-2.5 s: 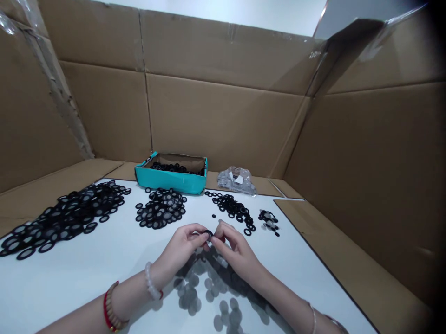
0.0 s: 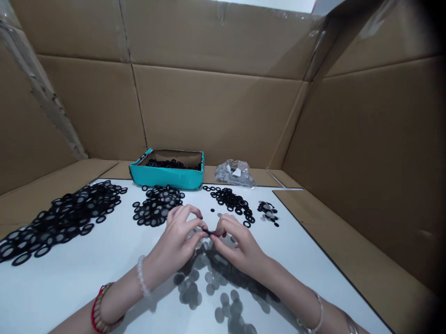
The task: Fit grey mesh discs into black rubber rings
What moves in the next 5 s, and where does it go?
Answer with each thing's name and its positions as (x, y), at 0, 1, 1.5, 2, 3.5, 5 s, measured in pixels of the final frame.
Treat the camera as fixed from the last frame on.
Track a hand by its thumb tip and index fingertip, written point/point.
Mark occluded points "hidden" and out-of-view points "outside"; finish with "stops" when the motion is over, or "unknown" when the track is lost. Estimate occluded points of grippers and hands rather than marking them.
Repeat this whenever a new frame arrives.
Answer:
black rubber ring: (205, 187) (205, 187) (205, 187) (205, 187) hidden (206, 228)
left hand: (202, 230)/(207, 234) (207, 229)/(210, 229) (208, 232)/(206, 237) (204, 221)/(209, 231) (214, 194)/(213, 189) (211, 233)/(211, 224)
right hand: (214, 235)/(220, 243) (211, 234)/(216, 243) (210, 236)/(218, 245) (211, 230)/(221, 241) (214, 251)/(209, 253) (211, 227)/(209, 231)

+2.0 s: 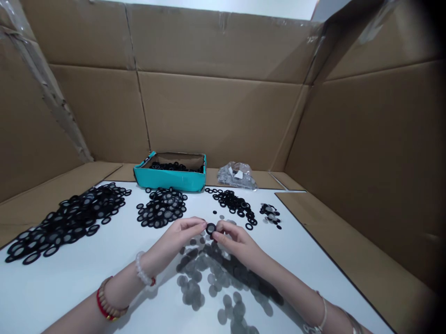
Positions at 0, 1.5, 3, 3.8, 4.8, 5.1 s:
black rubber ring: (207, 190) hidden (209, 229) (211, 226) (211, 231) (213, 228)
left hand: (207, 223)/(211, 233) (216, 196)/(215, 191) (213, 235)/(213, 226) (215, 231)/(213, 222) (211, 232)/(216, 230) (214, 229)/(212, 223)
right hand: (214, 232)/(223, 243) (216, 253)/(211, 256) (213, 229)/(212, 233) (215, 228)/(219, 234) (217, 231)/(221, 242) (218, 231)/(225, 242)

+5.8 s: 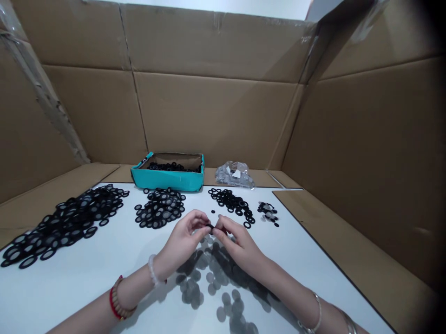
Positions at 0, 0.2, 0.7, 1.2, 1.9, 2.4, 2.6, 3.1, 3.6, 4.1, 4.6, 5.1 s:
left hand: (211, 227)/(210, 222) (213, 225)/(207, 220) (207, 228)/(214, 220) (209, 231)/(216, 226) (211, 229)/(211, 218) (203, 227)/(216, 223) (207, 224)/(211, 219) (205, 229)/(215, 221) (207, 229)/(217, 225) (211, 226)/(213, 223) (208, 229)/(212, 233) (210, 225)/(211, 229)
right hand: (216, 229)/(223, 240) (216, 228)/(221, 239) (216, 231)/(220, 236) (216, 233)/(219, 238) (217, 231)/(215, 231) (217, 232)/(222, 240) (218, 230)/(219, 236) (212, 238)/(214, 237) (219, 236)/(226, 246) (216, 230)/(218, 236) (214, 234)/(222, 241) (213, 231)/(220, 241)

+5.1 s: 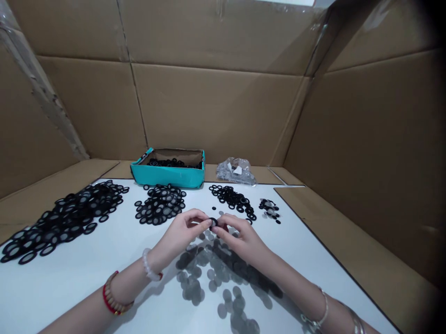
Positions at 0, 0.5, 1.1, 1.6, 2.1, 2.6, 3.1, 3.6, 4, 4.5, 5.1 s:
black rubber ring: (213, 223) (212, 227) (211, 227) (213, 222) (213, 225) (180, 188) hidden hidden hidden hidden hidden
black rubber ring: (249, 221) (249, 221) (249, 221) (249, 221) (249, 221) (249, 221) (251, 218) (212, 212) (212, 230) (208, 227) (211, 230)
left hand: (212, 221)/(212, 226) (211, 227)/(214, 232) (214, 230)/(213, 234) (213, 220)/(215, 216) (213, 221)/(215, 219) (181, 189)/(185, 189) (252, 225)/(255, 223) (213, 206)/(211, 215) (215, 229)/(216, 234) (210, 225)/(211, 228) (215, 232)/(213, 237)
right hand: (214, 228)/(222, 238) (214, 230)/(224, 240) (213, 231)/(222, 240) (219, 218)/(223, 233) (218, 219)/(219, 234) (216, 262)/(210, 258) (214, 263)/(209, 258) (217, 229)/(213, 226) (214, 230)/(211, 229) (216, 227)/(212, 230) (214, 228)/(223, 234)

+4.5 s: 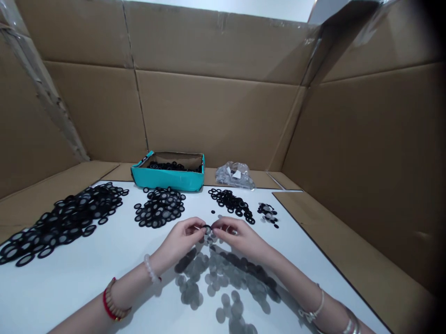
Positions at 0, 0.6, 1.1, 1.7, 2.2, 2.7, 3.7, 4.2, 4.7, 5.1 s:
left hand: (209, 228)/(210, 231) (214, 235)/(213, 240) (210, 233)/(210, 238) (209, 227)/(212, 227) (209, 232)/(213, 237) (209, 232)/(214, 229) (208, 231)/(212, 235) (209, 232)/(211, 234) (209, 230)/(212, 231) (206, 233)/(212, 238)
right hand: (215, 231)/(212, 234) (213, 231)/(222, 237) (212, 238)/(217, 242) (213, 233)/(219, 239) (214, 236)/(226, 245) (212, 235)/(220, 244) (214, 234)/(225, 246) (211, 236)/(220, 245) (213, 232)/(215, 240) (212, 236)/(221, 246)

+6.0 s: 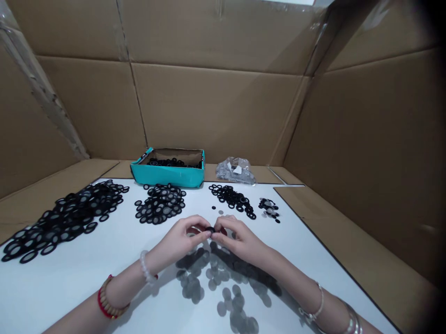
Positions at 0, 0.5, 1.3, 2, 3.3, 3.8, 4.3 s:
black rubber ring: (210, 230) (211, 230) (213, 226) (212, 229) (216, 227) (217, 238) (217, 239)
grey mesh disc: hidden hidden hidden hidden (216, 227) (217, 238) (217, 239)
left hand: (214, 232)/(214, 235) (209, 230)/(209, 235) (210, 227)/(217, 226) (212, 229)/(212, 218) (212, 227)/(215, 217) (208, 234)/(219, 227) (210, 231)/(215, 215)
right hand: (212, 233)/(219, 241) (211, 233)/(222, 242) (216, 223)/(216, 236) (211, 234)/(220, 247) (220, 233)/(215, 243) (223, 235)/(221, 242) (223, 237)/(228, 242)

